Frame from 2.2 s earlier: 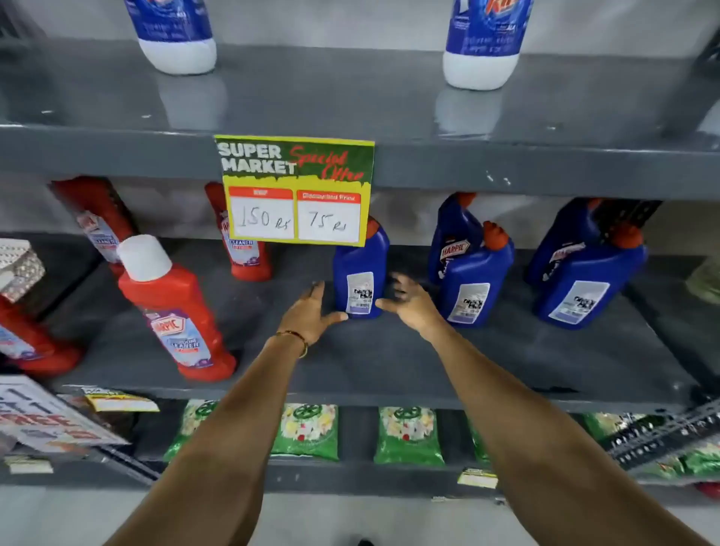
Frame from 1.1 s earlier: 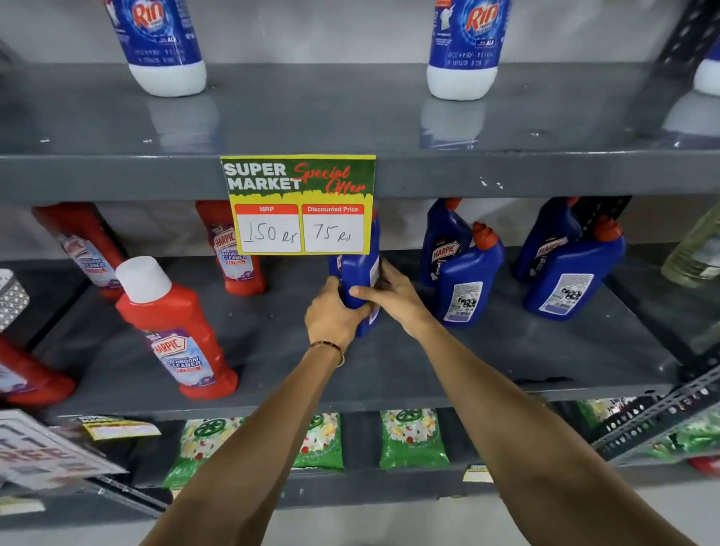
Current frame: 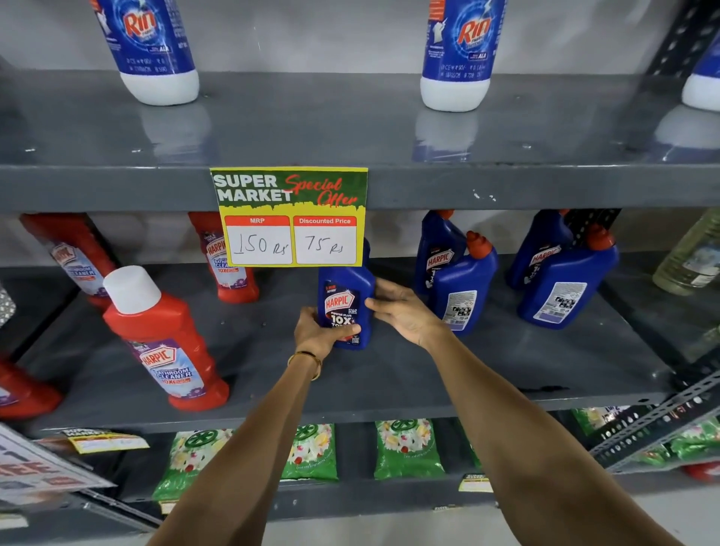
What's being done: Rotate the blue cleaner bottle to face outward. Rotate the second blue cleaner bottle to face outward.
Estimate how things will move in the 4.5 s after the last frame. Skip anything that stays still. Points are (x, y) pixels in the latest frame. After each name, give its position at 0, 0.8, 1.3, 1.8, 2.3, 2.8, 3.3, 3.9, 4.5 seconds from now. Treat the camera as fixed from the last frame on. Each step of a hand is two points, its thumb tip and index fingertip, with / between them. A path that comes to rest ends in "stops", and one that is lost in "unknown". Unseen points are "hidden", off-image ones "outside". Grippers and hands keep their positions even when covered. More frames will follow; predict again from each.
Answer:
blue Harpic cleaner bottle: (464, 288) (464, 288) (464, 288) (461, 287) (464, 282) (476, 275) (488, 285) (463, 283) (470, 293)
left hand: (360, 328)/(328, 314) (363, 343)/(325, 334) (398, 343)/(370, 348) (458, 328)/(433, 303) (466, 320)/(439, 299) (482, 312)/(452, 301) (486, 324)/(482, 309) (489, 319)/(442, 301) (488, 332)/(446, 315)
right hand: (364, 303)/(357, 277) (374, 316)/(370, 296) (467, 331)/(470, 323) (475, 313)/(477, 290) (478, 302)/(471, 283) (462, 298)/(468, 270) (486, 299)/(469, 282) (489, 282)/(475, 265) (493, 297)/(485, 278)

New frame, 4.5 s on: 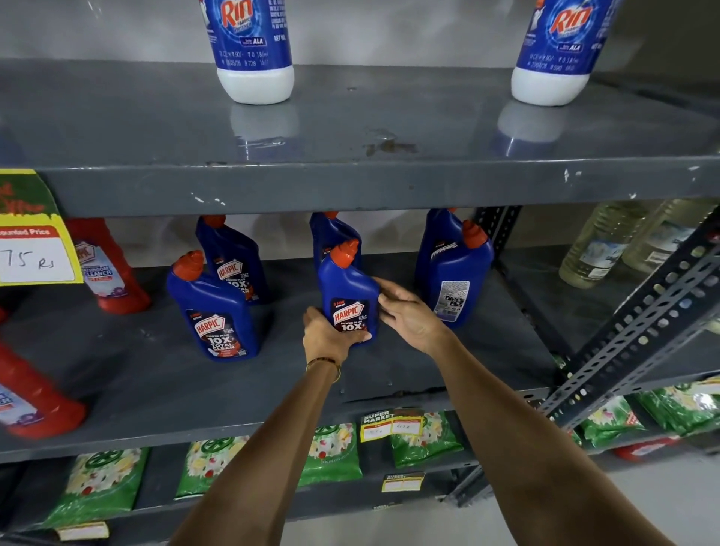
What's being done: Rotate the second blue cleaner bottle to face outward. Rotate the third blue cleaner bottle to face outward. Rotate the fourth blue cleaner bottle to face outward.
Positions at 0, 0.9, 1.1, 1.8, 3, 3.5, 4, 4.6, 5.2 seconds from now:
blue Harpic cleaner bottle: (458, 278) (458, 278) (458, 278) (457, 275) (498, 282) (466, 276) (466, 282) (461, 281) (466, 288)
left hand: (372, 335)/(332, 319) (420, 344)/(399, 333) (442, 318)/(412, 301) (460, 311)/(430, 287) (482, 313)/(486, 315) (474, 316)/(440, 300) (461, 319)/(437, 303) (457, 327)/(438, 312) (458, 331)/(441, 320)
right hand: (376, 299)/(365, 280) (468, 318)/(474, 313) (468, 303)/(485, 291) (468, 292)/(463, 276) (496, 286)/(491, 284) (488, 281)/(476, 266) (489, 289)/(479, 271) (470, 322)/(467, 310) (475, 326)/(474, 313)

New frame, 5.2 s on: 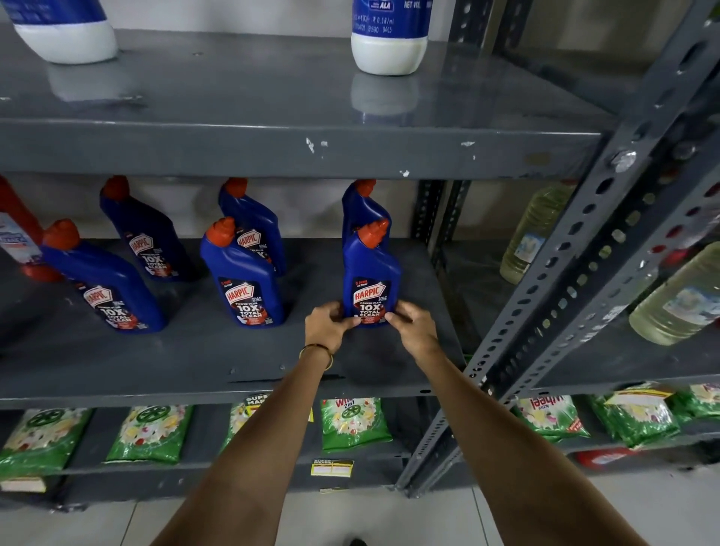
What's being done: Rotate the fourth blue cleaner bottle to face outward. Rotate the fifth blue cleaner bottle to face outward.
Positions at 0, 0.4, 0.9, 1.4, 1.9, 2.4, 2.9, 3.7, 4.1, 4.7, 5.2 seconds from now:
blue Harpic cleaner bottle: (242, 277) (242, 277) (242, 277) (242, 277) (242, 277) (242, 277) (244, 275) (229, 306) (225, 323) stops
blue Harpic cleaner bottle: (370, 276) (376, 307) (381, 322) stops
left hand: (361, 320)/(350, 308) (363, 351)/(353, 336) (366, 367)/(353, 349) (345, 374)/(336, 344) (275, 376)/(271, 356) (202, 354)/(199, 336) (231, 325)/(220, 302) (221, 347)/(216, 333) (217, 363)/(212, 347) (213, 371)/(208, 350) (100, 379)/(107, 362)
right hand: (385, 316)/(391, 304) (392, 346)/(395, 332) (396, 362)/(397, 347) (403, 374)/(404, 346) (377, 394)/(398, 375) (271, 354)/(295, 334) (271, 318)/(288, 296) (259, 346)/(271, 328) (255, 363)/(263, 346) (254, 368)/(264, 350) (203, 397)/(212, 398)

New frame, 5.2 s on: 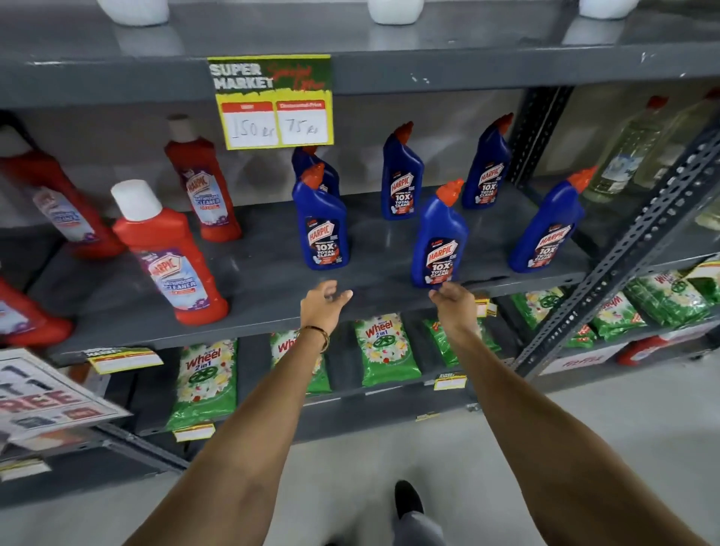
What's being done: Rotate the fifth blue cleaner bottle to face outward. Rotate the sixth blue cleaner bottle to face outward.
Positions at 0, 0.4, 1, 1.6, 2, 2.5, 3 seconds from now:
blue Harpic cleaner bottle: (321, 222) (321, 222) (322, 221) (327, 237) (328, 248) stops
left hand: (351, 291)/(337, 284) (311, 276)/(296, 272) (318, 258)/(305, 249) (319, 273)/(305, 268) (320, 283)/(306, 275) (321, 287)/(307, 279) (323, 291)/(308, 280)
right hand: (431, 294)/(432, 297) (366, 278)/(377, 276) (340, 255)/(344, 241) (346, 273)/(349, 265) (349, 282)/(350, 273) (350, 285)/(350, 276) (350, 290)/(353, 277)

